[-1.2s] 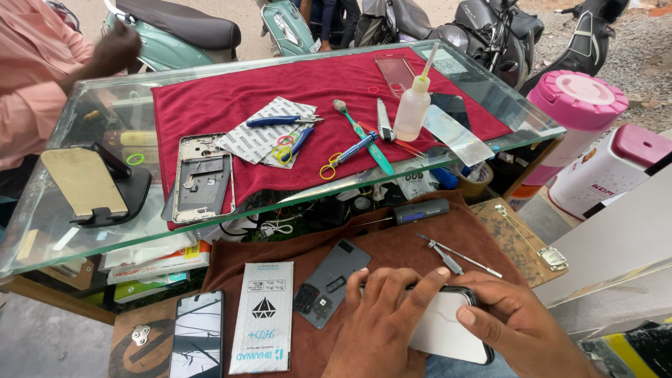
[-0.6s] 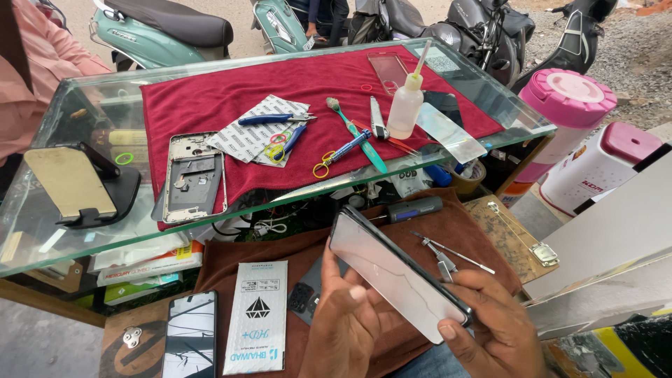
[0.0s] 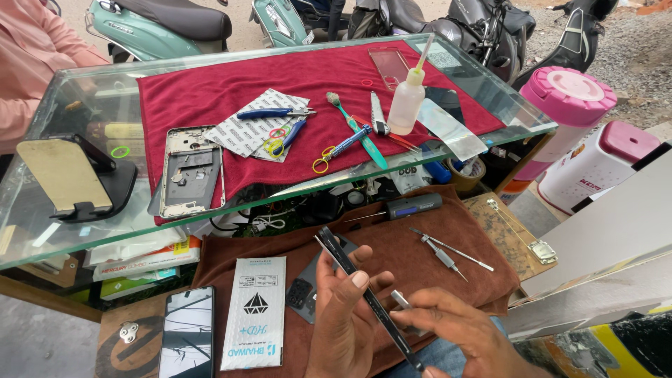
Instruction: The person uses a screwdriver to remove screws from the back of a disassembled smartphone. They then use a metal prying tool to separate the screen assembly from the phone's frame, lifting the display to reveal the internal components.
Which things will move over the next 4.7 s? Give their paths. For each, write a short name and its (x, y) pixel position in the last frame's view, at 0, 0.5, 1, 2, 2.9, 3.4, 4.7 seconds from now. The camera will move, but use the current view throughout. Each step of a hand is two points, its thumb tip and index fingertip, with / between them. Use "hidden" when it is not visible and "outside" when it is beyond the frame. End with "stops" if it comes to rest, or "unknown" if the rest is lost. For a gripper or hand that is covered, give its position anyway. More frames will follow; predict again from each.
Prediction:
smartphone body with display and battery: (366, 299) (365, 294) (338, 298) (336, 304) (346, 300) (331, 300) (338, 299)
black plastic phone frame: (373, 299) (370, 288) (376, 270) (366, 258) (371, 260) (381, 256) (397, 241)
left hand: (361, 273)/(341, 241) (370, 275)/(317, 231) (322, 278)/(342, 234) (350, 302)/(304, 236) (362, 302)/(311, 240) (320, 292)/(315, 222) (318, 289)/(321, 228)
right hand: (424, 366)/(400, 313) (430, 353)/(406, 309) (447, 334)/(416, 282) (374, 309)/(400, 242) (385, 300)/(404, 247) (427, 275)/(418, 248) (440, 267)/(442, 246)

